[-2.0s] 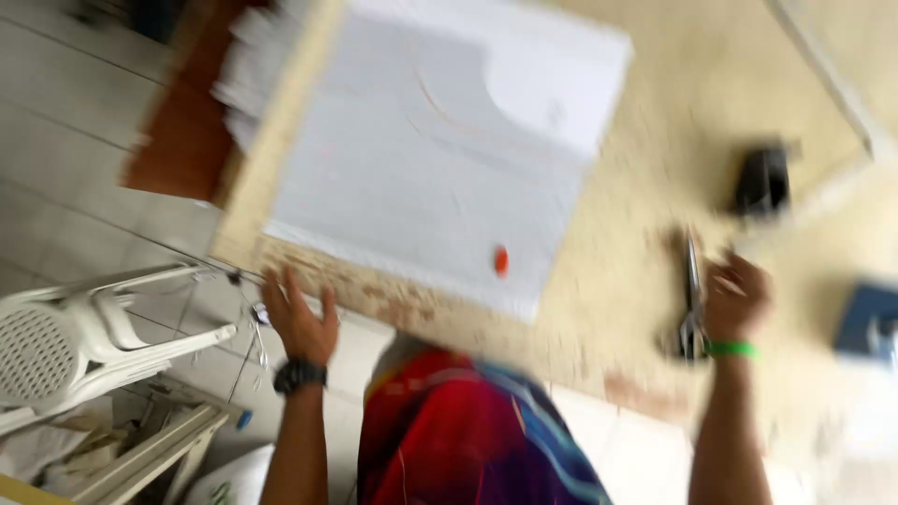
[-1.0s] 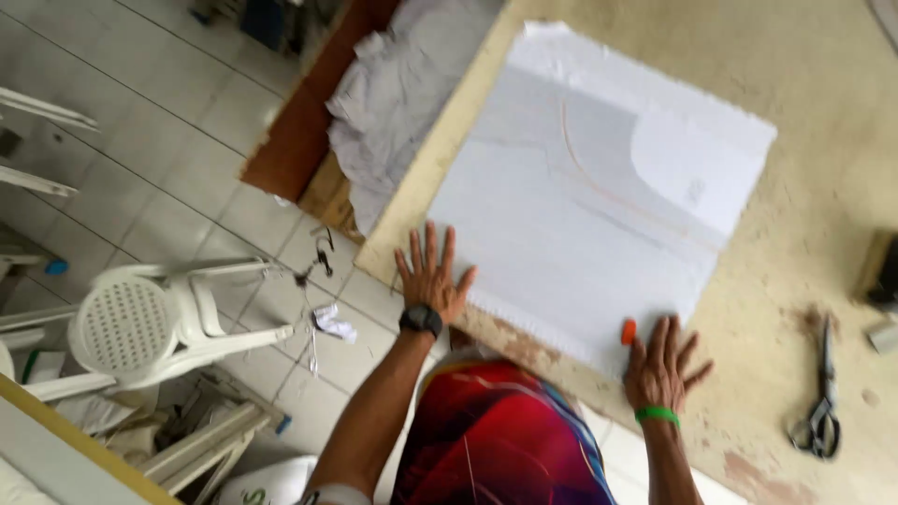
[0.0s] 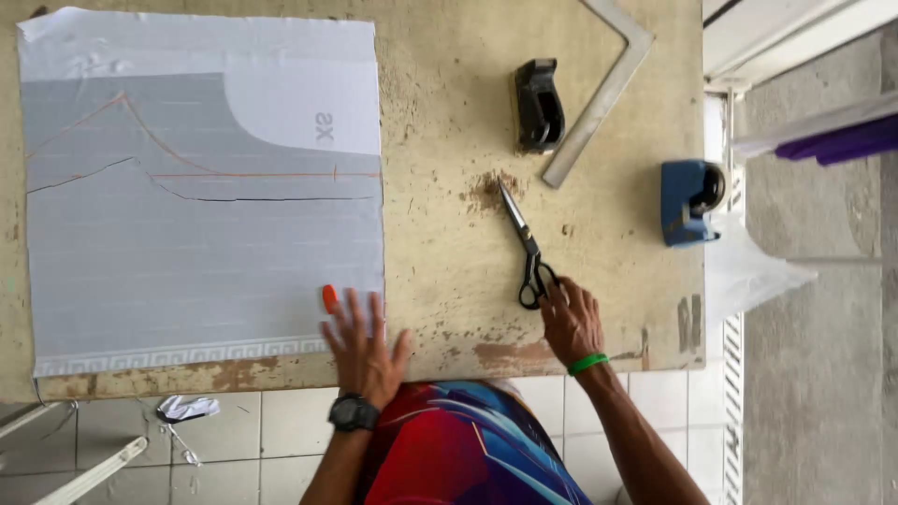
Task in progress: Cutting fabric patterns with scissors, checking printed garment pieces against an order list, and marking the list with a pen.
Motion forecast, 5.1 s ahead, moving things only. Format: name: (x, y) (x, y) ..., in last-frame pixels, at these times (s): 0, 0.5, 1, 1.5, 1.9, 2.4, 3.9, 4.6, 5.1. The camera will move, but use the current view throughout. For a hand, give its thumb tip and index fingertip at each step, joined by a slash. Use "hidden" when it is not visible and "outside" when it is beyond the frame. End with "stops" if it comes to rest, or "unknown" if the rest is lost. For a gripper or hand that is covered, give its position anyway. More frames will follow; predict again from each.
black-handled tailor scissors: (529, 247) (530, 237) (479, 186) (441, 167) (432, 169) (405, 166) (309, 176) (261, 186) (206, 185)
left hand: (403, 330)/(368, 292) (431, 331)/(411, 299) (433, 223)/(393, 195) (433, 216)/(384, 189) (431, 215)/(382, 189) (426, 212)/(378, 187) (366, 230)/(352, 209) (220, 257)/(206, 225) (157, 248)/(150, 214)
right hand: (540, 297)/(548, 280) (538, 285)/(541, 263) (510, 219)/(516, 186) (472, 184)/(467, 168) (467, 185)/(467, 170) (440, 186)/(441, 167) (348, 204)/(358, 183) (288, 228)/(314, 210) (216, 234)/(258, 223)

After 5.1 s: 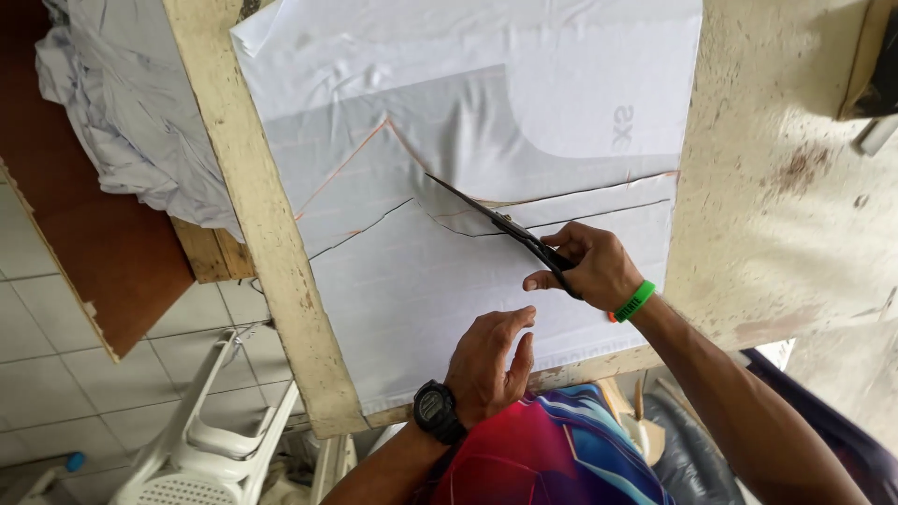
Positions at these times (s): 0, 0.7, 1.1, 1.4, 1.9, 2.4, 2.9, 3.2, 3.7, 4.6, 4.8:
black-handled tailor scissors: (511, 230) (517, 65) outside outside (457, 137) (429, 59) (431, 63) (412, 83) (379, 119) (566, 207) (757, 347)
white fabric offcut marked XS: hidden hidden hidden hidden hidden hidden hidden hidden hidden (482, 40) (541, 26)
left hand: (531, 339)/(531, 313) (507, 314)/(506, 279) (498, 319)/(492, 287) (467, 298)/(457, 268) (283, 96)/(167, 49) (326, 105)/(175, 45) (327, 98)/(183, 47) (323, 94)/(186, 45) (326, 86)/(180, 37) (332, 85)/(200, 16) (325, 62)/outside
right hand: (532, 285)/(549, 252) (454, 274)/(481, 248) (441, 255)/(467, 236) (430, 244)/(456, 230) (544, 185)/(543, 146) (514, 59)/(478, 32) (512, 61)/(476, 32) (492, 77)/(466, 51) (463, 115)/(432, 81) (652, 266)/(626, 202) (737, 411)/(745, 369)

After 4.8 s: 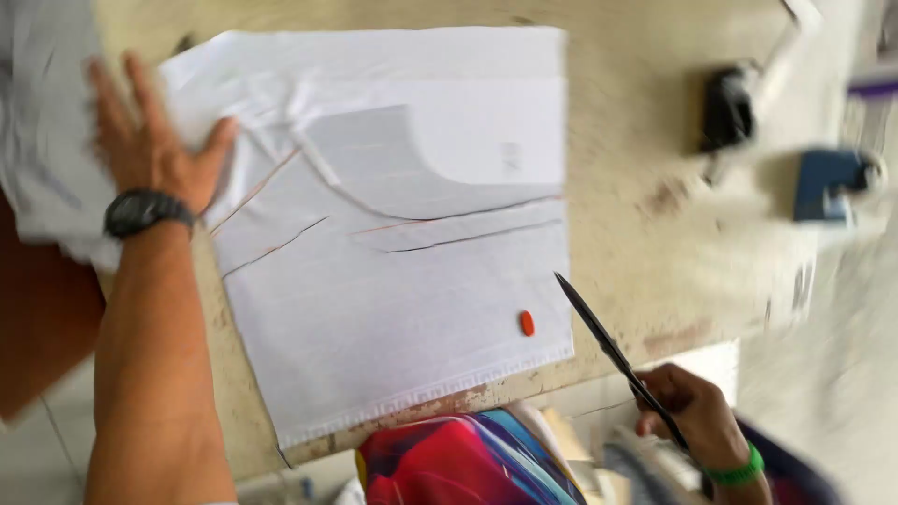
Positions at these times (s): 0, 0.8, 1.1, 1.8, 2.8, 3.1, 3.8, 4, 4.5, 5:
black-handled tailor scissors: (615, 353) (786, 498) outside (859, 415) (731, 277) (722, 265) stops
black number 18 garment panel with pale reverse: (400, 323) (400, 323) (400, 323) (400, 323) (400, 323) (400, 323) (356, 454) (409, 288) (381, 167) (383, 166)
white fabric piece with orange chalk lines: (323, 208) (323, 208) (323, 208) (323, 208) (323, 208) (323, 208) (253, 360) (304, 168) (289, 28) (289, 28)
white fabric offcut marked XS: (421, 105) (741, 286) (825, 483) (871, 279) hidden hidden hidden hidden hidden hidden
orange tailor's chalk: (528, 323) (528, 323) (528, 323) (528, 323) (528, 323) (528, 323) (528, 323) (528, 323) (528, 323) (509, 180)
left hand: (239, 129)/(138, 68) (702, 307)/(723, 281) (831, 455)/(829, 451) (697, 399)/(689, 393) (443, 464)/(435, 457) outside/(356, 467) (285, 472)/(251, 479) (325, 288)/(283, 250) (212, 88)/(189, 61) (212, 82)/(210, 80)
right hand: (633, 430)/(636, 390) (732, 504)/(729, 492) outside (809, 447)/(802, 420) (714, 297)/(726, 270) (529, 381)/(521, 380) (428, 362)/(417, 330) (501, 258)/(503, 215) (490, 167)/(503, 142) (499, 179)/(499, 157)

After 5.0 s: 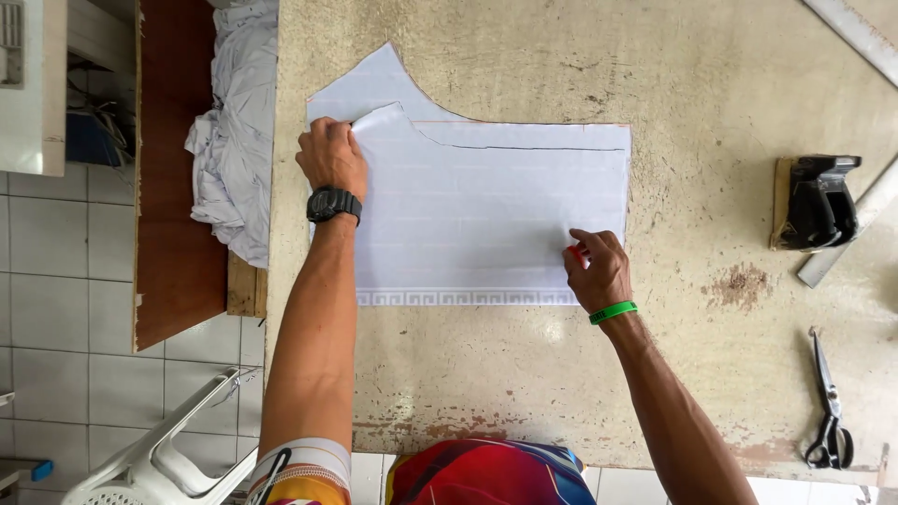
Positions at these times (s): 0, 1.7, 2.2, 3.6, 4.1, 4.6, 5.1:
black number 18 garment panel with pale reverse: (463, 222) (426, 277) (487, 286) (468, 292) stops
orange tailor's chalk: (577, 257) (722, 281) stops
left hand: (347, 136)/(347, 134) (488, 387)/(485, 377) (631, 417)/(633, 403) outside outside outside (897, 343)/(897, 328)
right hand: (568, 254)/(572, 234) (636, 496)/(634, 500) outside outside outside outside outside

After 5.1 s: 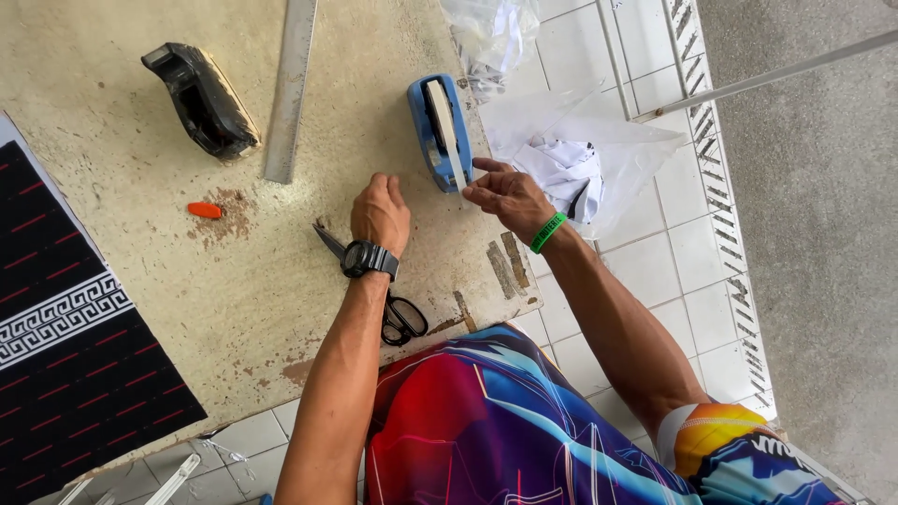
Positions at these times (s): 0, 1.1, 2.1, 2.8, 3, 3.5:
strip of masking tape: (460, 177) (460, 183) hidden (150, 488) outside outside
left hand: (394, 193)/(394, 177) (456, 163)/(424, 157) (395, 222)/(389, 210) outside unknown
right hand: (461, 190)/(464, 192) (460, 197)/(459, 195) (515, 252)/(521, 247) (164, 491)/(165, 489) outside outside

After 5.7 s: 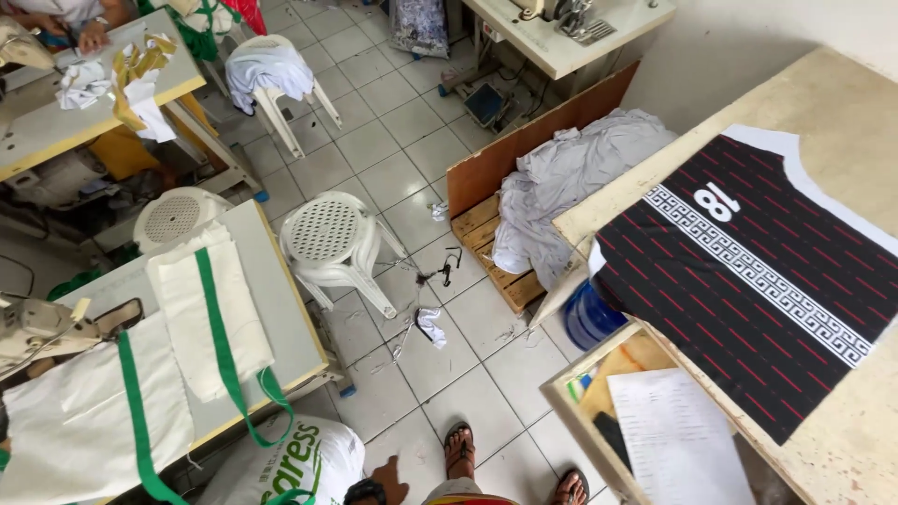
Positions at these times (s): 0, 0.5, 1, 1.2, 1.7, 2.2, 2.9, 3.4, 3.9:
wooden table drawer: (659, 428) (679, 469) (707, 479) (725, 479) outside outside outside outside outside
white paper order list: (676, 438) (676, 438) (676, 438) (676, 438) (649, 431) (713, 456) (654, 489) (637, 423) (735, 378)
left hand: (408, 478)/(396, 450) (605, 436)/(604, 408) (591, 446)/(590, 402) (597, 446)/(597, 409) (547, 503)/(522, 452) (603, 486)/(565, 439) (638, 477)/(585, 418) (645, 427)/(580, 382) (746, 360)/(696, 305)

